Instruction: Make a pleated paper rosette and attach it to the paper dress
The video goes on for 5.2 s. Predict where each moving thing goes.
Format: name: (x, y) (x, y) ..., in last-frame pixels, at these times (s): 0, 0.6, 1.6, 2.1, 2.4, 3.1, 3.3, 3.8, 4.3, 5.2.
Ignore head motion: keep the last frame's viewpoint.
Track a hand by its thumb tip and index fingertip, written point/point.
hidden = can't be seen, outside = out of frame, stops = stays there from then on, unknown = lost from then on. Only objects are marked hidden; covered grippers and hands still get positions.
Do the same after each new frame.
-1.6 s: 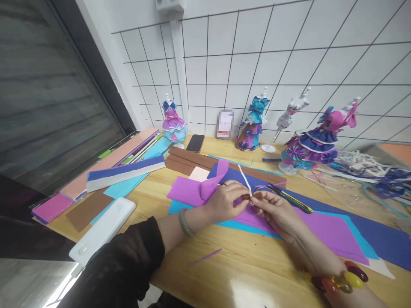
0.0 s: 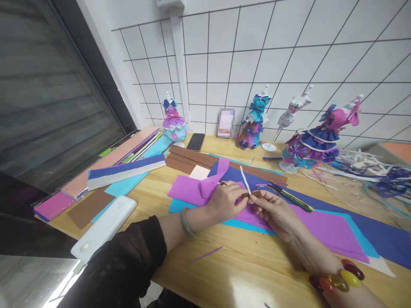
thin purple and white paper strip: (246, 182) (243, 181) (243, 183) (246, 181) (244, 182) (252, 199) (255, 206) (252, 207) (247, 198) (245, 205)
right hand: (252, 197)/(252, 196) (251, 198)/(249, 195) (252, 201)/(252, 202) (254, 199)/(253, 200) (252, 199)/(251, 200) (253, 199)/(252, 200) (253, 199)/(252, 199) (250, 200)/(250, 197) (250, 200)/(248, 196) (260, 195)/(256, 183)

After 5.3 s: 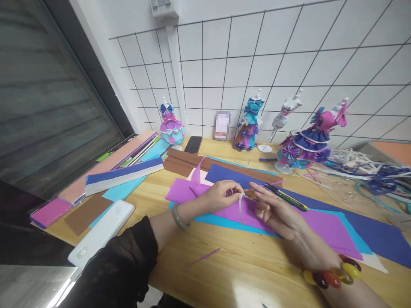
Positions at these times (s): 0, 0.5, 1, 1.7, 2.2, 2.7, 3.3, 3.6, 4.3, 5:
small brown pleated paper piece: (249, 194) (247, 192) (246, 192) (247, 192) (248, 195) (248, 199) (248, 201) (249, 202) (243, 208) (245, 196)
thin purple and white paper strip: (241, 204) (235, 182) (239, 187) (239, 188) (242, 192) (244, 195) (247, 197) (249, 196) (246, 200) (240, 187)
left hand: (243, 195)/(244, 197) (242, 193)/(241, 195) (241, 196)/(242, 198) (243, 199)/(242, 201) (242, 201)/(242, 205) (243, 205)/(241, 208) (244, 204)/(244, 208) (244, 204)/(247, 211) (246, 202)/(247, 205) (241, 188)/(240, 193)
right hand: (257, 194)/(253, 183) (248, 199)/(246, 199) (249, 199)/(248, 202) (249, 199)/(248, 202) (249, 201)/(246, 196) (250, 205)/(242, 197) (250, 206)/(250, 204) (251, 207)/(251, 204) (249, 210)/(247, 208) (250, 202)/(253, 201)

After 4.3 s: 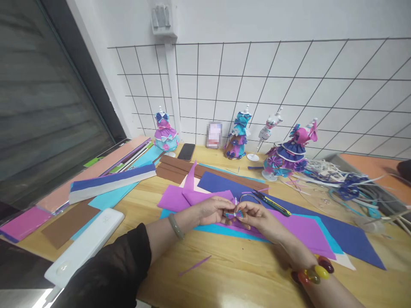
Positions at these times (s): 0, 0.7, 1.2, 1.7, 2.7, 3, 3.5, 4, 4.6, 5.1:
small brown pleated paper piece: (233, 215) (235, 203) (238, 204) (238, 204) (236, 204) (237, 204) (237, 204) (236, 209) (236, 220) (241, 219)
thin purple and white paper strip: (236, 206) (231, 194) (235, 199) (229, 192) (229, 195) (229, 197) (230, 198) (234, 205) (234, 212) (238, 212)
left hand: (236, 209)/(237, 212) (231, 195)/(230, 200) (238, 209)/(235, 196) (234, 204)/(238, 205) (235, 204)/(235, 206) (234, 206)/(234, 208) (233, 205)/(234, 208) (233, 209)/(236, 214) (233, 217)/(233, 222) (235, 218)/(237, 218)
right hand: (239, 216)/(237, 214) (240, 209)/(243, 208) (242, 205)/(243, 207) (240, 205)/(242, 206) (237, 204)/(240, 210) (238, 207)/(239, 211) (238, 207)/(237, 209) (238, 210)/(234, 202) (239, 222)/(240, 218) (239, 220)/(241, 219)

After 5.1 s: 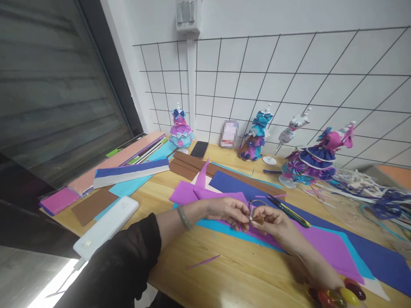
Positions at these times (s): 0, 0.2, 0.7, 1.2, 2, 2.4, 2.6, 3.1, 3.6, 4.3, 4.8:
small brown pleated paper piece: (254, 222) (252, 217) (248, 218) (259, 213) (254, 208) (253, 208) (253, 205) (252, 203) (249, 205) stops
thin purple and white paper strip: (252, 215) (252, 211) (249, 210) (255, 198) (250, 218) (248, 218) (246, 217) (249, 217) (245, 214) stops
left hand: (248, 221)/(250, 220) (249, 211)/(251, 216) (252, 213)/(248, 214) (256, 218)/(255, 220) (247, 210)/(253, 208) (247, 208)/(251, 209) (247, 207)/(251, 207) (248, 206)/(249, 207) (253, 208)/(251, 212) stops
right hand: (252, 223)/(254, 222) (253, 222)/(256, 222) (250, 223)/(251, 222) (256, 214)/(256, 211) (254, 211)/(253, 208) (252, 210)/(252, 208) (252, 209)/(250, 204) (251, 208)/(250, 210) (253, 208)/(249, 214) (253, 207)/(252, 211) (253, 207)/(253, 211)

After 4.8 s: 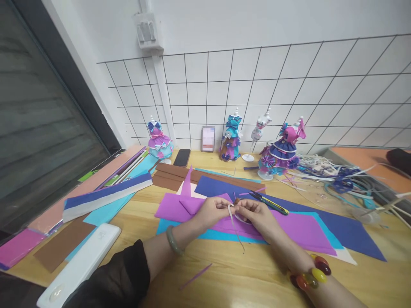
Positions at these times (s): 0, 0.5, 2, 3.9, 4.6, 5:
small brown pleated paper piece: (232, 207) (231, 208) (230, 201) (225, 198) (231, 204) (236, 214)
thin purple and white paper strip: (231, 214) (228, 216) (228, 214) (235, 213) (233, 218) (233, 224)
black and yellow snips: (271, 204) (271, 204) (271, 204) (261, 198) (246, 206) (245, 217)
left hand: (238, 211)/(236, 210) (238, 215)/(233, 210) (231, 207)/(228, 209) (226, 200)/(223, 201) (233, 208)/(226, 206) (238, 217)/(232, 216)
right hand: (236, 207)/(237, 211) (236, 207)/(237, 212) (239, 204)/(237, 194) (266, 201)/(259, 197) (252, 212)/(249, 216) (249, 220)/(251, 223)

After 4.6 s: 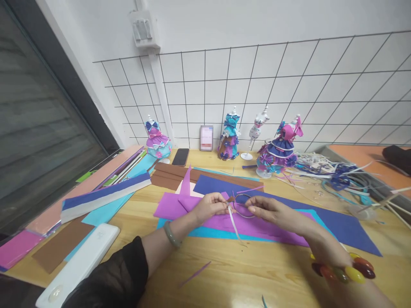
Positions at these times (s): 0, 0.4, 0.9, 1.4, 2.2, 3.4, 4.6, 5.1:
small brown pleated paper piece: (230, 202) (234, 212) (237, 218) (238, 219) (238, 219) (229, 212) (222, 193) (224, 196)
thin purple and white paper strip: (232, 216) (232, 222) (232, 227) (233, 227) (232, 229) (235, 200) (262, 197) (262, 197)
black and yellow snips: (244, 204) (243, 215) (244, 220) (244, 221) (245, 219) (255, 210) (310, 188) (295, 190)
left hand: (231, 206)/(225, 205) (236, 215)/(230, 214) (238, 221)/(232, 219) (238, 224)/(231, 220) (238, 227)/(233, 222) (226, 204)/(223, 203) (219, 194)/(215, 195) (222, 198)/(219, 200)
right hand: (250, 210)/(248, 213) (248, 217)/(249, 221) (249, 221)/(252, 229) (248, 222)/(255, 230) (248, 224)/(256, 232) (247, 220)/(247, 213) (304, 193)/(308, 196) unknown

